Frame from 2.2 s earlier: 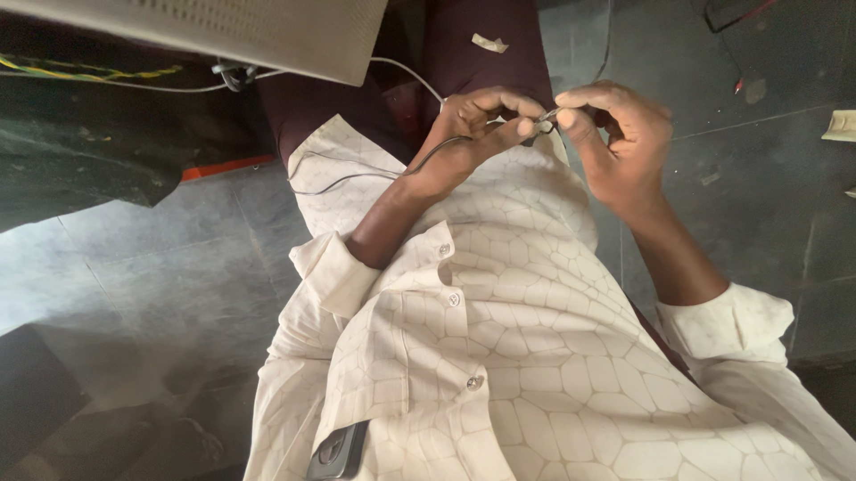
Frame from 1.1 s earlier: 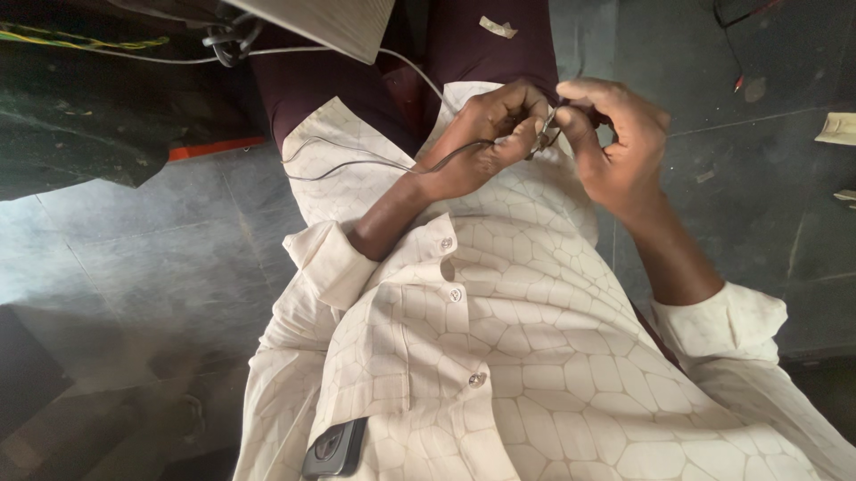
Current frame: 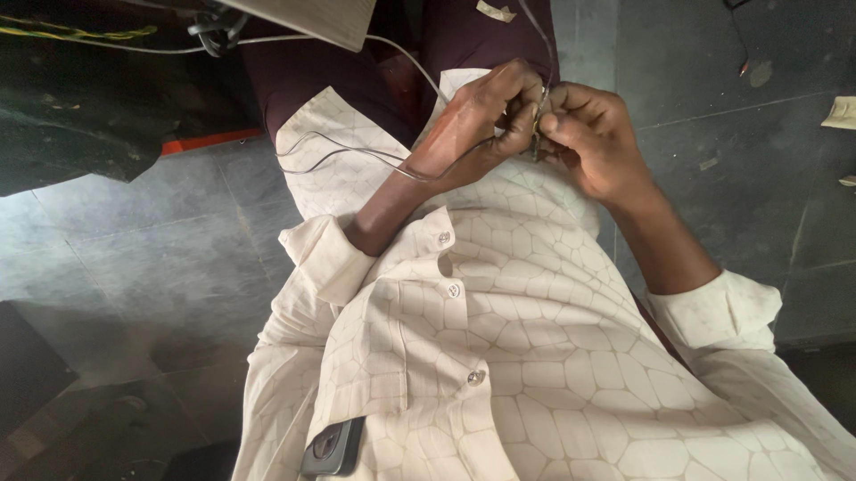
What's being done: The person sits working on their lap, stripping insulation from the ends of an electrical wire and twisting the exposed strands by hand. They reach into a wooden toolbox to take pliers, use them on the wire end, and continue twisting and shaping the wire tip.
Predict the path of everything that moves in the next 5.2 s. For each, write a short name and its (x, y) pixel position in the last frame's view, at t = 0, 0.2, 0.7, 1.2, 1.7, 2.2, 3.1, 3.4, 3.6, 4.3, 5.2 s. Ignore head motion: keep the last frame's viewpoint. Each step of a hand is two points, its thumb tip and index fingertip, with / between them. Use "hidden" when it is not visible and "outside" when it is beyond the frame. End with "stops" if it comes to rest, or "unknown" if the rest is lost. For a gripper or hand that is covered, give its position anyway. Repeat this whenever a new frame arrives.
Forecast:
grey-white sheathed cable: (539, 112) (539, 107) (533, 104) (536, 106) (528, 113) (533, 106) (532, 117) (531, 118) (530, 124) (521, 136) (523, 120)
thin black wire: (452, 162) (452, 156) (453, 152) (453, 153) (443, 139) (428, 183) (443, 138) (439, 125) (437, 130) (439, 129) (435, 123)
left hand: (535, 113)/(527, 104) (534, 110)/(529, 102) (532, 117)/(515, 113) (531, 115)/(516, 113) (518, 93)/(526, 84) (530, 112)/(521, 101) (531, 102)/(544, 80) (538, 90)/(533, 35) (539, 106)/(546, 76) (542, 99)/(550, 84) (523, 106)/(512, 83)
right hand: (547, 118)/(540, 123) (536, 126)/(537, 125) (539, 122)/(536, 128) (540, 116)/(539, 120) (548, 107)/(542, 117) (542, 116)/(541, 120) (559, 102)/(541, 113) (541, 109)/(537, 75) (538, 122)/(529, 98) (530, 113)/(533, 120) (551, 98)/(559, 95)

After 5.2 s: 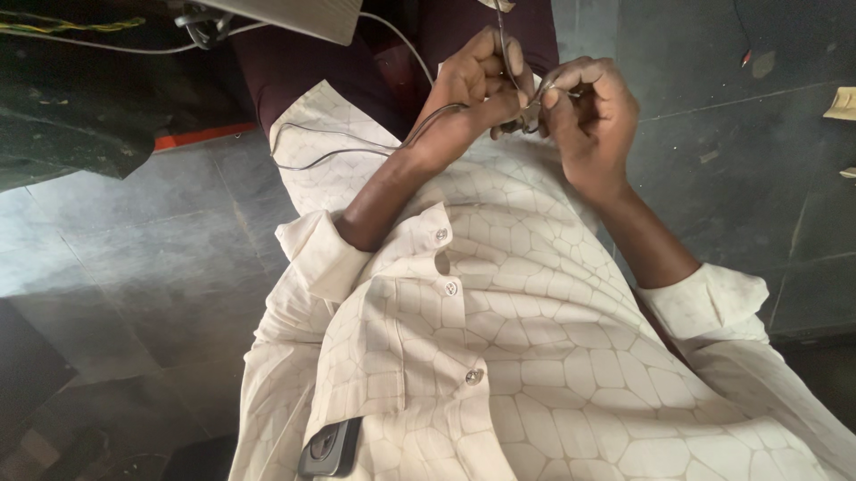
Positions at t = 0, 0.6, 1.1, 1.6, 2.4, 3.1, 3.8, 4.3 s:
grey-white sheathed cable: (522, 114) (492, 118) (500, 108) (507, 104) (537, 71) (527, 72) (506, 71) (502, 73)
thin black wire: (432, 118) (431, 111) (411, 104) (418, 104) (429, 111) stops
left hand: (522, 100)/(511, 75) (505, 99)/(499, 75) (495, 67)/(506, 54) (515, 70)/(519, 45) (536, 86)/(538, 73) (514, 68)/(507, 26) (531, 86)/(516, 69) (522, 92)/(515, 89)
right hand: (551, 91)/(559, 88) (584, 72)/(610, 72) (584, 51)/(586, 40) (559, 67)/(567, 51) (569, 56)/(575, 60) (575, 51)/(581, 58) (554, 61)/(540, 47) (543, 71)/(551, 65)

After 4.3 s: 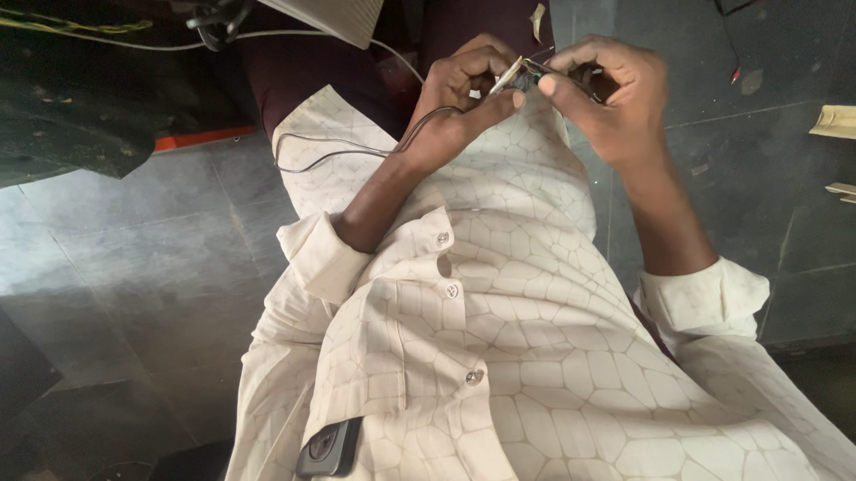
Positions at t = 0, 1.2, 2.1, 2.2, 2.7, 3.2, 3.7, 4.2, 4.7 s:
grey-white sheathed cable: (503, 81) (499, 86) (503, 75) (505, 73) (508, 73) (508, 76) (508, 85) (511, 109) (517, 90)
thin black wire: (425, 119) (425, 119) (428, 122) (429, 123) (430, 131) (433, 135) (434, 139) (435, 141) (427, 132)
left hand: (522, 101)/(515, 98) (514, 95)/(503, 63) (518, 81)/(504, 47) (517, 83)/(503, 46) (520, 83)/(505, 54) (518, 82)/(506, 38) (516, 89)/(498, 69) (533, 120)/(521, 84) (520, 99)/(507, 75)
right hand: (543, 81)/(550, 75) (540, 89)/(544, 88) (528, 85)/(555, 78) (527, 89)/(549, 76) (521, 91)/(529, 76) (520, 93)/(530, 84) (522, 105)/(532, 84) (543, 76)/(551, 70) (531, 84)/(556, 49)

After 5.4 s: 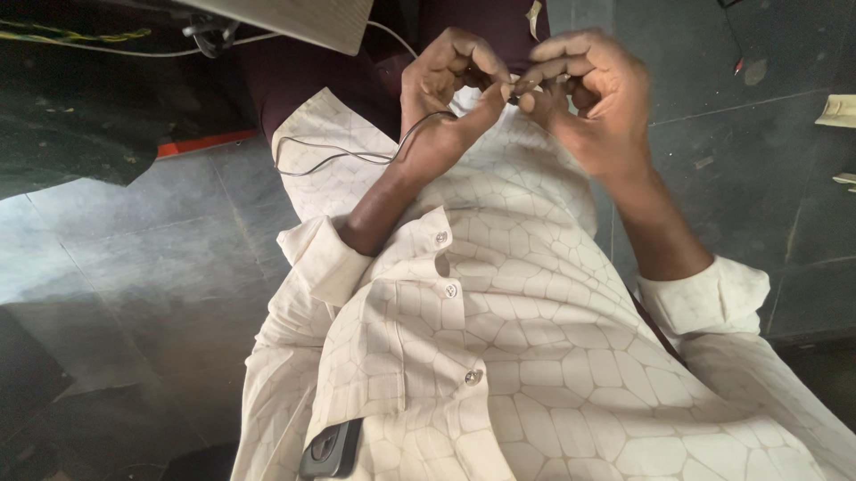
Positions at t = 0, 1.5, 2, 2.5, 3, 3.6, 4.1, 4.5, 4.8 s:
grey-white sheathed cable: (508, 88) (513, 96) (515, 89) (515, 91) (510, 87) (521, 91) (531, 93) (538, 84) (539, 86)
thin black wire: (420, 123) (416, 111) (435, 144) (439, 158) (428, 137) (429, 129) (428, 125) (424, 115) (422, 118)
left hand: (504, 87)/(492, 66) (505, 85)/(464, 80) (513, 83)/(503, 80) (511, 99)/(493, 97) (503, 85)/(477, 98) (515, 86)/(488, 98) (520, 101)/(500, 79) (521, 89)/(506, 75) (523, 94)/(516, 81)
right hand: (528, 91)/(544, 55) (529, 97)/(535, 98) (530, 90)/(527, 84) (528, 96)/(528, 96) (521, 90)/(522, 88) (536, 88)/(538, 86) (556, 60)/(560, 65) (554, 85)/(585, 43) (548, 86)/(593, 36)

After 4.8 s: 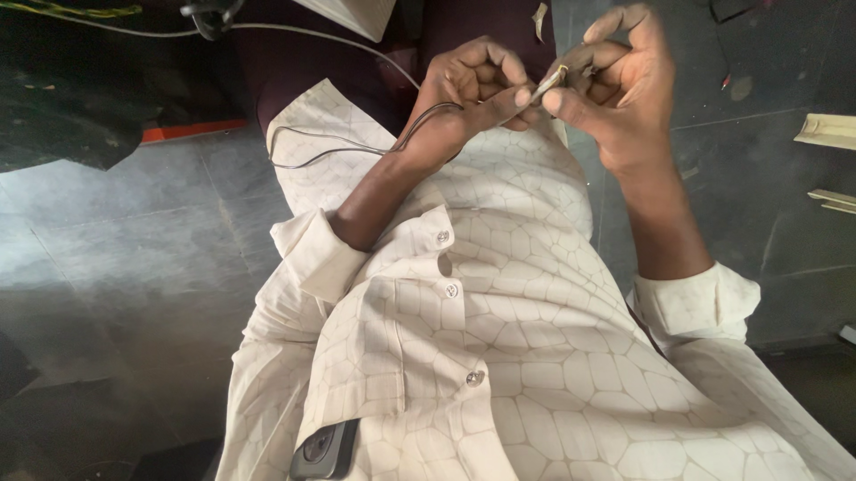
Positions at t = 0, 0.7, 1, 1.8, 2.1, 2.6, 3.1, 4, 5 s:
thin black wire: (423, 115) (431, 126) (433, 125) (436, 128) (436, 132) (442, 141) (435, 127) stops
left hand: (525, 95)/(519, 82) (539, 106)/(541, 102) (536, 101)/(536, 94) (539, 103)/(541, 99) (534, 103)/(529, 102) (530, 99)/(520, 103) (535, 103)/(528, 102) (539, 109)/(535, 105) (540, 102)/(537, 100)
right hand: (550, 89)/(596, 42) (553, 78)/(603, 20) (565, 88)/(566, 82) (555, 89)/(551, 86) (550, 91)/(546, 88) (540, 96)/(540, 93) (549, 96)/(546, 92) (552, 91)/(545, 92) (558, 87)/(550, 78)

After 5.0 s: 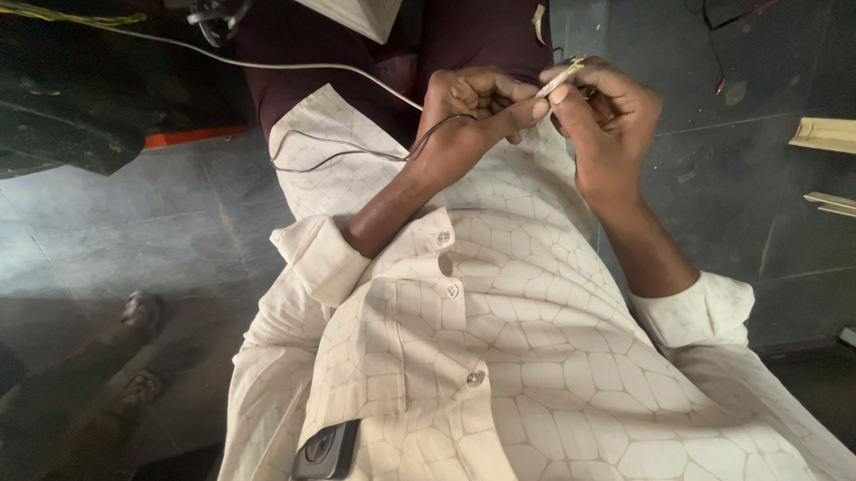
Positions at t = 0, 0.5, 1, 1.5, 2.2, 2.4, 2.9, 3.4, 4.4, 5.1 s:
thin black wire: (433, 127) (437, 128) (441, 142) (439, 139) (443, 147) (444, 156) (445, 146) (441, 143) (438, 144) (430, 135)
left hand: (539, 106)/(537, 103) (535, 104)/(534, 101) (523, 97)/(513, 103) (526, 104)/(517, 112) (518, 92)/(509, 98) (515, 92)/(509, 100) (536, 108)/(539, 98) (532, 98)/(538, 107) (526, 95)/(526, 91) (517, 89)/(521, 124)
right hand: (556, 91)/(549, 82) (554, 92)/(549, 84) (547, 95)/(548, 93) (543, 100)/(546, 95) (547, 98)/(548, 103) (546, 99)/(548, 104) (564, 101)/(569, 104) (554, 110)/(551, 106) (545, 86)/(541, 89) (546, 91)/(552, 97)

